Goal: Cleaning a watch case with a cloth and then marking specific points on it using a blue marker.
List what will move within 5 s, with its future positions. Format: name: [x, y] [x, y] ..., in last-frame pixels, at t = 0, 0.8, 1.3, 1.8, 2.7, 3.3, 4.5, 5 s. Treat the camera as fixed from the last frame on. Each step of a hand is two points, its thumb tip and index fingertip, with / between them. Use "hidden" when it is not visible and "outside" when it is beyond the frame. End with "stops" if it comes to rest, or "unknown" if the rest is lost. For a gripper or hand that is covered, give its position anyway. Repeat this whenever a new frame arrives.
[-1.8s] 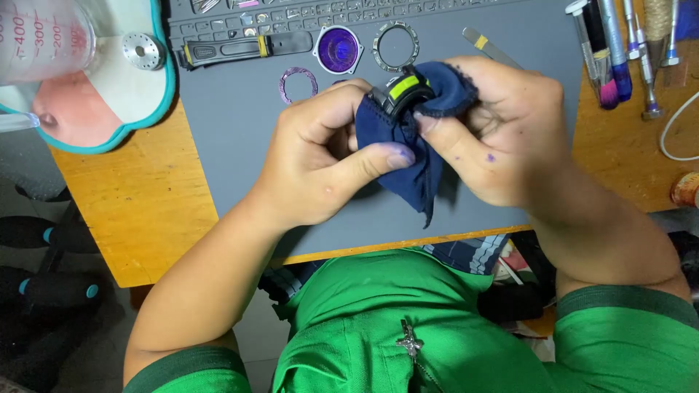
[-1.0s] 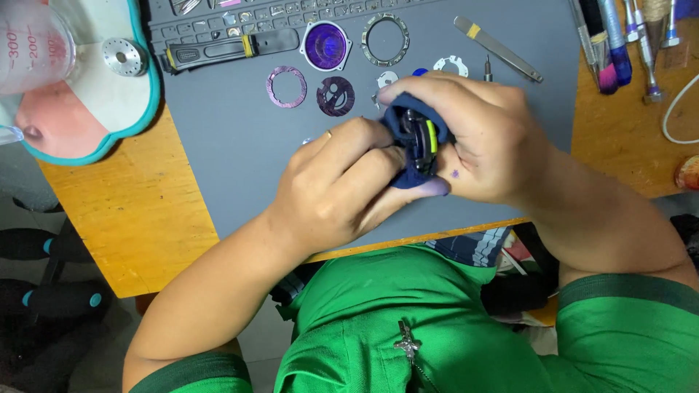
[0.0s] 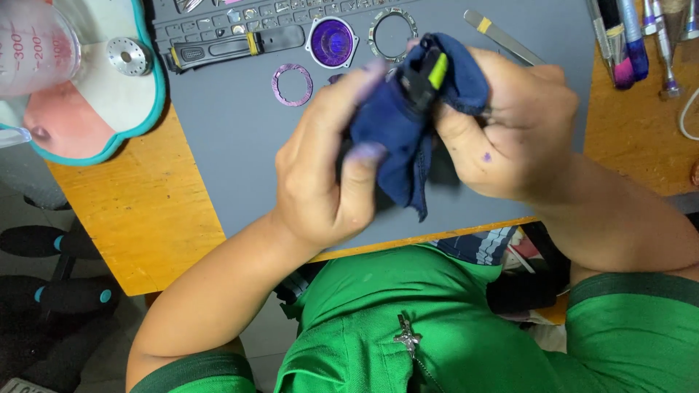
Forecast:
black and lime watch case: [424, 74] [400, 96] [411, 113] [435, 159] [424, 136] [406, 90] [406, 119] [401, 131]
navy blue cloth: [406, 129] [384, 143] [399, 165] [423, 221] [395, 198] [398, 141] [406, 179] [398, 206]
left hand: [365, 141]/[368, 73] [366, 112]/[366, 117] [378, 139]/[353, 161] [384, 195]/[405, 184] [372, 146]/[408, 124] [388, 138]/[382, 45] [393, 170]/[396, 72] [385, 164]/[423, 88]
right hand: [427, 91]/[427, 55] [393, 149]/[419, 118] [421, 114]/[452, 135] [475, 187]/[427, 154] [427, 199]/[428, 163] [428, 161]/[420, 134] [418, 167]/[429, 163] [427, 152]/[413, 157]

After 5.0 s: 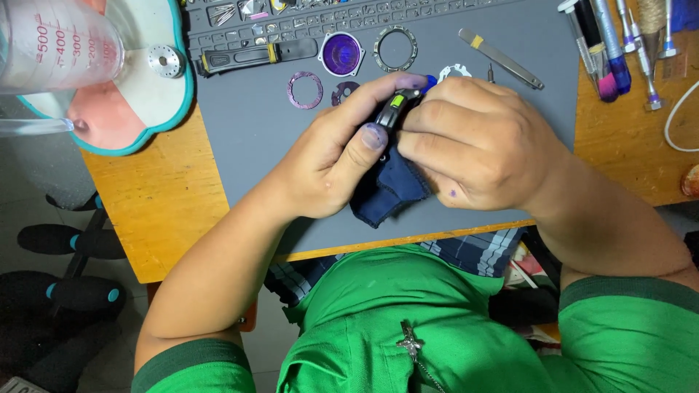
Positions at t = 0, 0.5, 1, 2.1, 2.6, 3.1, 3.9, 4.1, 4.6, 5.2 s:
black and lime watch case: [393, 112] [388, 105] [371, 89] [373, 138] [381, 139] [378, 142] [399, 162] [363, 125] [331, 95] [387, 117]
navy blue cloth: [391, 180] [395, 172] [417, 142] [371, 108] [378, 114] [376, 109] [377, 126] [398, 153] [368, 142] [416, 156]
left hand: [377, 135]/[413, 80] [373, 130]/[404, 69] [379, 120]/[367, 48] [395, 167]/[341, 101] [397, 178]/[360, 97] [396, 176]/[353, 100] [410, 201]/[392, 114] [370, 174]/[346, 72] [320, 139]/[308, 32] [386, 161]/[393, 73]
right hand: [417, 134]/[405, 140] [400, 156]/[402, 138] [465, 210]/[472, 155] [403, 179]/[420, 165] [412, 193]/[429, 178] [404, 192]/[426, 179] [436, 221]/[445, 202] [459, 154]/[478, 151] [420, 127]/[432, 101] [413, 172]/[413, 128]

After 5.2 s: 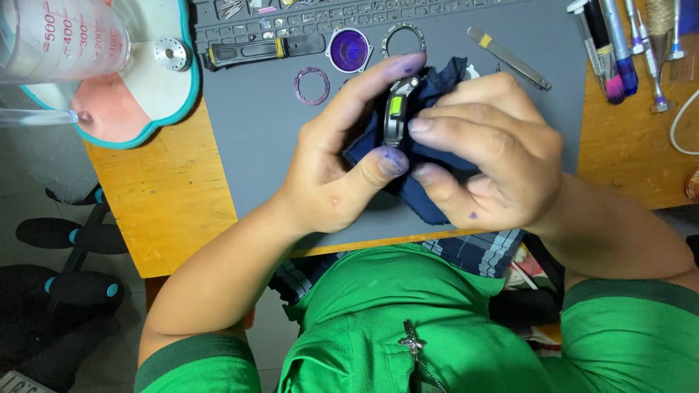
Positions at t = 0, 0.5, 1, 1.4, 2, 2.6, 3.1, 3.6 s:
black and lime watch case: [398, 112] [404, 122] [404, 128] [400, 123] [396, 126] [415, 144] [370, 97] [399, 162]
navy blue cloth: [426, 153] [427, 175] [430, 192] [435, 194] [414, 205] [450, 181] [494, 139] hidden
left hand: [396, 156]/[404, 68] [406, 161]/[412, 72] [401, 161]/[420, 88] [411, 164]/[422, 84] [404, 146]/[411, 132] [431, 194]/[424, 87] [359, 146]/[379, 44] [428, 177]/[431, 141]
right hand: [422, 169]/[423, 124] [421, 150]/[449, 146] [437, 163]/[433, 160] [444, 157]/[433, 144] [422, 168]/[420, 166] [460, 131]/[486, 111] [602, 89]/[629, 51] unknown

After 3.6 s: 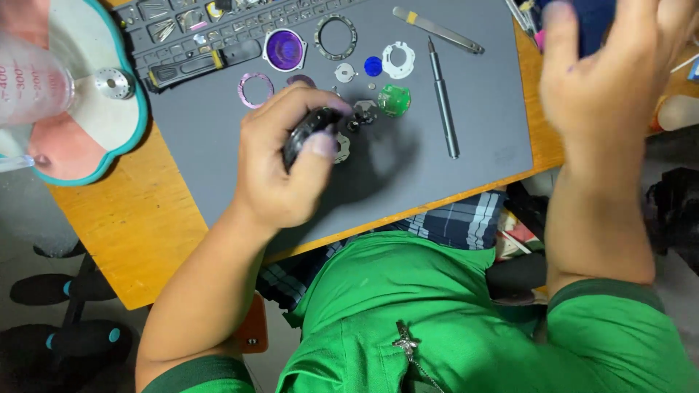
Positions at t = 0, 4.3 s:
black and lime watch case: [311, 136] [324, 109]
left hand: [333, 143]/[343, 113] [353, 148]/[319, 66]

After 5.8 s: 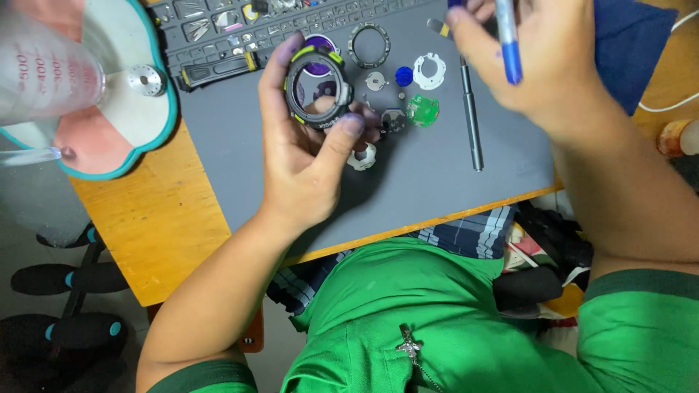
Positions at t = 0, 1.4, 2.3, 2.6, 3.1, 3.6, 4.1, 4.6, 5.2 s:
black and lime watch case: [318, 87] [316, 95] [329, 102] [333, 108] [351, 126] [347, 124] [339, 119] [337, 130] [344, 134]
blue marker: [507, 24] [541, 29] outside [516, 20] stops
grey precision screwdriver: [471, 115] [471, 115] [471, 115] [471, 115] [510, 127] [490, 117] [497, 155] [476, 179] [469, 180]
left hand: [354, 115]/[297, 45] [359, 128]/[297, 54] [366, 134]/[311, 55] [369, 139]/[318, 59] [382, 170]/[342, 91] [389, 151]/[340, 76] [377, 136]/[331, 78] [379, 145]/[327, 90] [384, 151]/[339, 94]
right hand: [455, 10]/[475, 8] [474, 43]/[463, 35] [522, 2]/outside [468, 105]/[503, 79] [518, 124]/[492, 116] [450, 110]/[462, 90] [433, 172]/[431, 141] [410, 174]/[396, 137] [405, 169]/[395, 144]

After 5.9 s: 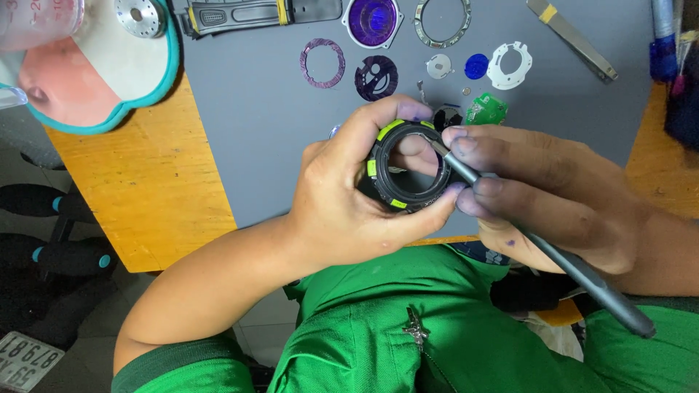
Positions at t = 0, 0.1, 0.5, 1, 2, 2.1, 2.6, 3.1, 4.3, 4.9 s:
black and lime watch case: [410, 165] [410, 167] [411, 169] [410, 169] [411, 169] [410, 170] [415, 180] [412, 177] [410, 170] [412, 177]
grey precision screwdriver: [537, 238] [534, 240] [542, 240] [544, 241] [537, 239] [537, 238] [551, 238] [551, 248] [520, 244] [538, 234]
left hand: [453, 192]/[418, 112] [454, 192]/[418, 111] [460, 195]/[419, 115] [461, 197]/[419, 114] [459, 192]/[421, 116] [459, 190]/[422, 115] [465, 208]/[433, 123] [465, 206]/[428, 118] [456, 191]/[420, 115] [456, 204]/[432, 123]
right hand: [467, 214]/[481, 187] [471, 216]/[479, 191] [481, 230]/[478, 198] [474, 228]/[487, 197] [478, 215]/[480, 196] [477, 223]/[478, 198] [487, 238]/[490, 206] [480, 237]/[490, 212] [484, 219]/[475, 197] [497, 233]/[474, 197]

